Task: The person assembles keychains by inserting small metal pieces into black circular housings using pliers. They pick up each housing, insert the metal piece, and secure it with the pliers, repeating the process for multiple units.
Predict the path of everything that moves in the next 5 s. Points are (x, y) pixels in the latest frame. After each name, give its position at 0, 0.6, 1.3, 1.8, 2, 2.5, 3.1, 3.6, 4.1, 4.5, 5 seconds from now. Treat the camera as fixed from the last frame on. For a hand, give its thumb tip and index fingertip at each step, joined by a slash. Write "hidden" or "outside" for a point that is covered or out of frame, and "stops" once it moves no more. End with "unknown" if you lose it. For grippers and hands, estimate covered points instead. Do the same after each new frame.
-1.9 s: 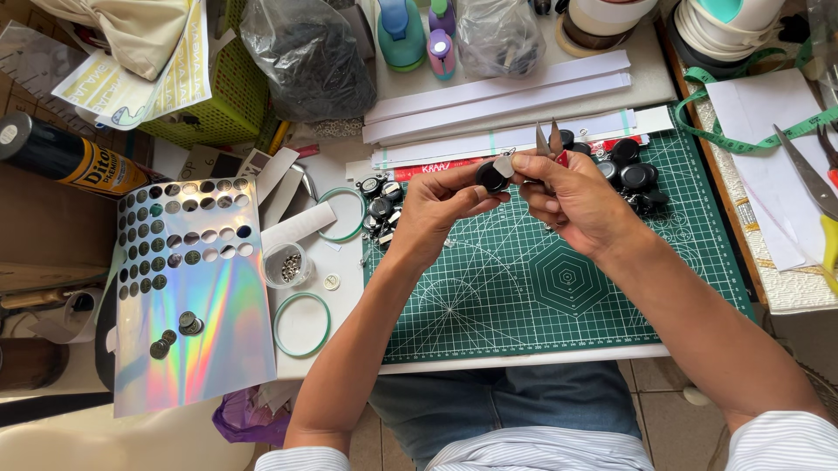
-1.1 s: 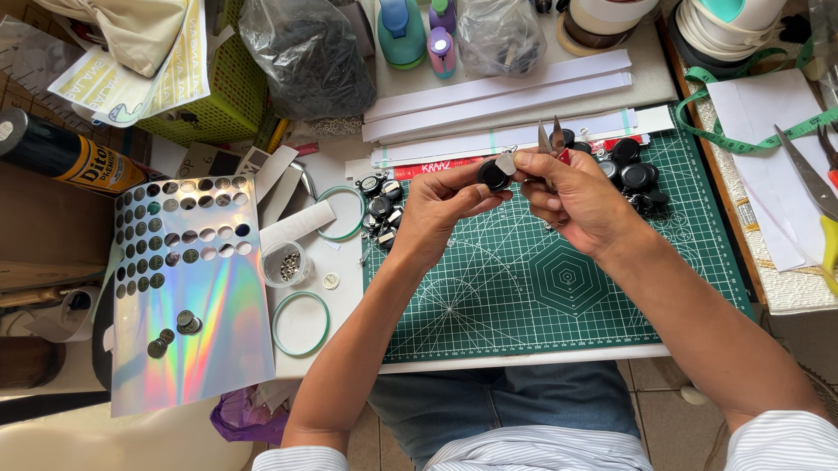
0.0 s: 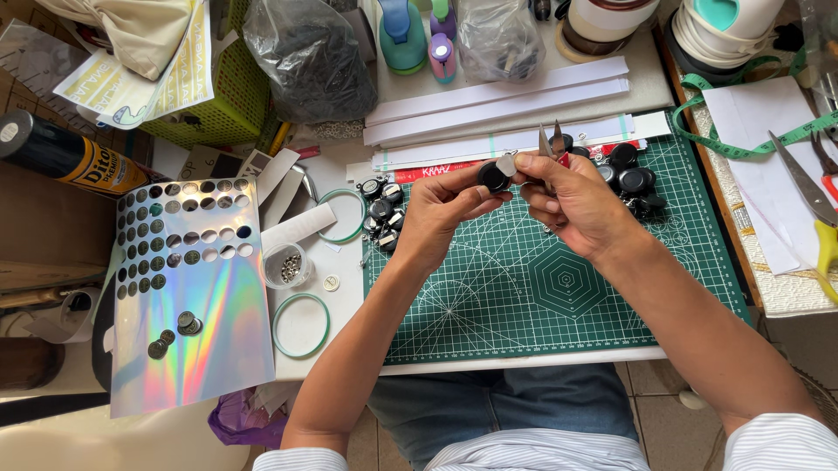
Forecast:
red-handled thread snips: (557, 153) (560, 153) (567, 152) (568, 152) (569, 151) (572, 153) (573, 153) (580, 151) (580, 151) (575, 157) (460, 282)
black round badge reel: (494, 177) (496, 176) (497, 175) (498, 175) (498, 173) (499, 174) (501, 174) (500, 174) (498, 173) (484, 179) (486, 193)
small round white sticker: (507, 166) (508, 165) (509, 163) (510, 163) (511, 161) (513, 162) (514, 162) (517, 161) (519, 160) (526, 169) (437, 268)
left hand: (487, 190)/(495, 164) (488, 189)/(497, 163) (491, 187)/(500, 166) (492, 188)/(501, 166) (492, 186)/(500, 165) (494, 187)/(503, 166) (494, 188)/(503, 167) (494, 187)/(503, 169) (493, 184)/(502, 163) (469, 184)/(478, 161) (483, 198)/(480, 172)
right hand: (526, 157)/(524, 179) (528, 159)/(526, 177) (527, 159)/(526, 173) (528, 160)/(527, 172) (530, 158)/(526, 171) (530, 160)/(526, 173) (531, 161)/(527, 174) (535, 157)/(534, 174) (538, 156)/(535, 169) (536, 145)/(527, 153) (449, 283)/(449, 263)

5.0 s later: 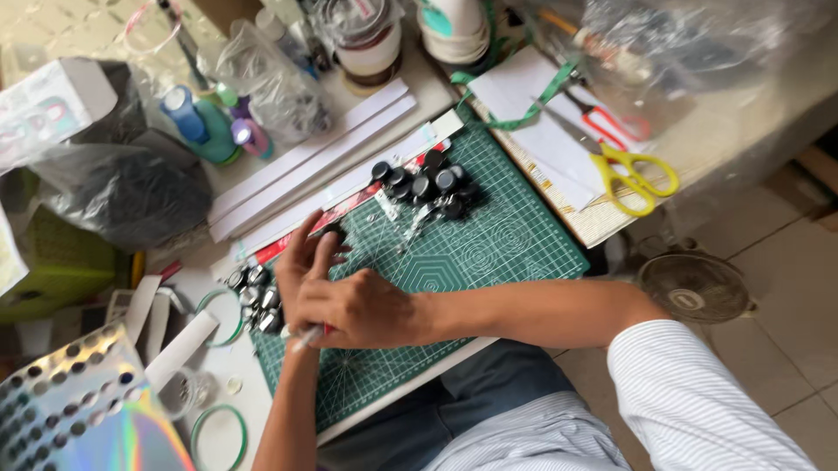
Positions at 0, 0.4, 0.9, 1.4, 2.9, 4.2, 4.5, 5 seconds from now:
red-handled thread snips: (316, 334) (320, 373) (327, 354) (327, 345) (348, 239) stops
black round badge reel: (333, 235) (358, 237) (393, 174) (380, 168) stops
small round white sticker: (287, 332) (285, 353) (285, 330) (284, 324) (231, 358) (241, 378) stops
left hand: (331, 241)/(321, 218) (356, 237)/(354, 220) (395, 178)/(399, 165) (361, 176)/(361, 161) (227, 367)/(222, 357) (242, 397)/(235, 378) (244, 396)/(239, 376) (266, 384)/(248, 376)
right hand: (306, 339)/(296, 323) (306, 345)/(294, 346) (306, 329)/(292, 328) (311, 322)/(300, 315) (323, 258)/(321, 268) (327, 262)/(327, 272) stops

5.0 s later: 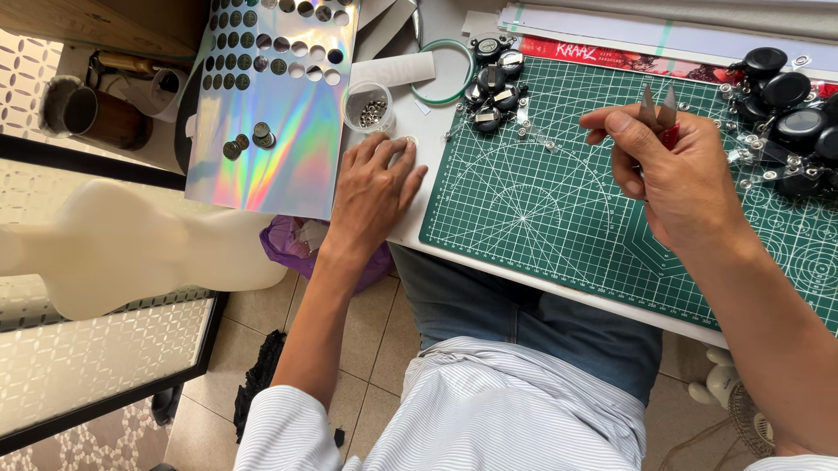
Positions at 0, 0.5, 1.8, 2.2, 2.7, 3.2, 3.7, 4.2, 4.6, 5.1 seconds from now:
red-handled thread snips: (663, 123) (659, 119) (655, 125) (658, 121) (655, 124) (645, 125) (561, 182) (543, 192) (550, 186) (650, 110)
small round white sticker: (410, 143) (409, 141) hidden (402, 163) hidden hidden hidden hidden hidden (417, 144)
black badge reel with white label: (488, 50) (488, 50) (488, 50) (488, 50) (488, 50) (488, 50) (488, 50) (485, 49) (490, 27) (603, 40)
left hand: (422, 169)/(411, 148) (424, 186)/(409, 144) (451, 210)/(409, 149) (403, 171)/(400, 153) (405, 164)/(405, 152) (415, 147)/(418, 124) (483, 104)/(477, 97) (496, 42)/(482, 23) (504, 28)/(495, 4) (614, 13)/(627, 27)
right hand: (615, 121)/(592, 131) (610, 114)/(588, 124) (608, 120)/(586, 130) (608, 116)/(584, 125) (608, 118)/(586, 128) (600, 119)/(576, 128) (529, 186)/(551, 181) (540, 188)/(557, 181) (546, 181)/(562, 176) (629, 104)/(647, 96)

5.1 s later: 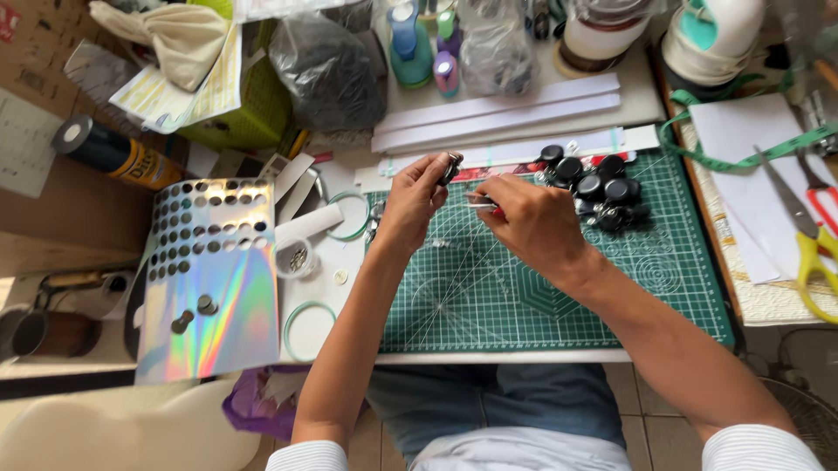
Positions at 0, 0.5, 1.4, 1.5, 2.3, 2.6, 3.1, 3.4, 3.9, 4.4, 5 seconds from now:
red-handled thread snips: (490, 205) (520, 185) (538, 185) (534, 168) (519, 191) (522, 192) hidden hidden hidden hidden (504, 185)
black badge reel with white label: (448, 169) (471, 180) (477, 177) (472, 174) (463, 172) (465, 173) (464, 177) stops
left hand: (446, 153)/(461, 157) (461, 178)/(463, 160) (467, 194)/(477, 161) (465, 190)/(472, 156) (462, 195)/(461, 159) (462, 195)/(461, 159) (462, 198)/(461, 163) (464, 201)/(462, 167) stops
right hand: (475, 205)/(484, 197) (484, 184)/(488, 158) (498, 188)/(503, 152) (527, 167)/(511, 149) (483, 193)/(480, 159) (485, 194)/(480, 161) (481, 194)/(478, 164) (482, 197)/(479, 168) stops

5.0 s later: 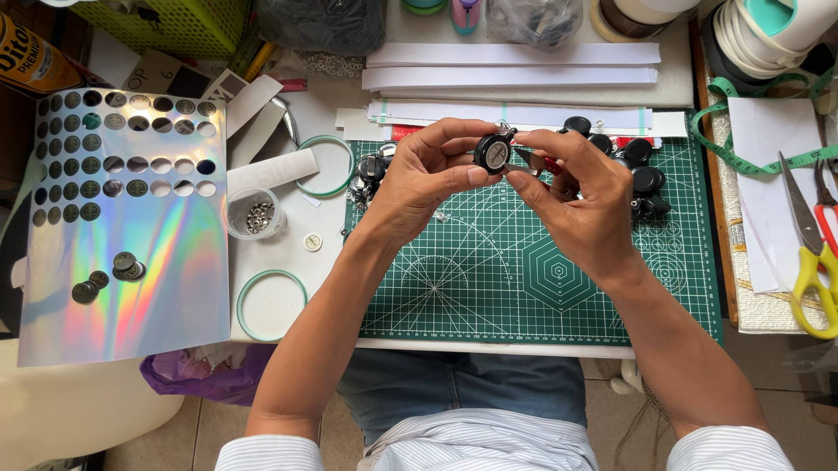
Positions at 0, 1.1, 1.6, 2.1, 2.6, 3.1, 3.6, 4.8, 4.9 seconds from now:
red-handled thread snips: (542, 162) (524, 168) hidden hidden hidden hidden hidden (536, 173) (536, 173)
right hand: (506, 175)/(520, 142) (502, 186)/(506, 150) (503, 184)/(504, 154) (502, 182)/(505, 155) stops

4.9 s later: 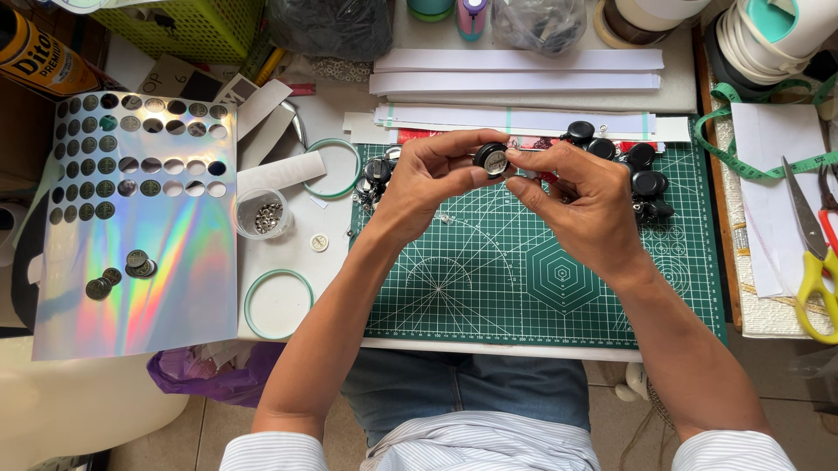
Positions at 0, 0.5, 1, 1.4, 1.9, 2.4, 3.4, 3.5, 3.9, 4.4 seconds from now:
red-handled thread snips: (540, 175) (536, 173) (536, 172) (557, 183) (531, 197) (535, 194) (545, 189) stops
left hand: (486, 177)/(499, 134) (488, 178)/(498, 136) (486, 170)/(500, 135) (485, 160)/(500, 133) (495, 171)/(510, 140) (499, 173)/(514, 136) (498, 181)/(516, 146) (499, 181)/(516, 145) (492, 183)/(515, 156) (493, 183)/(516, 154)
right hand: (510, 185)/(512, 162) (508, 184)/(512, 163) (507, 184)/(509, 161) (514, 181)/(525, 133) (505, 186)/(516, 169) (513, 179)/(519, 164) (506, 181)/(516, 172) (505, 180)/(515, 171) (503, 182)/(512, 176) (504, 182)/(512, 179)

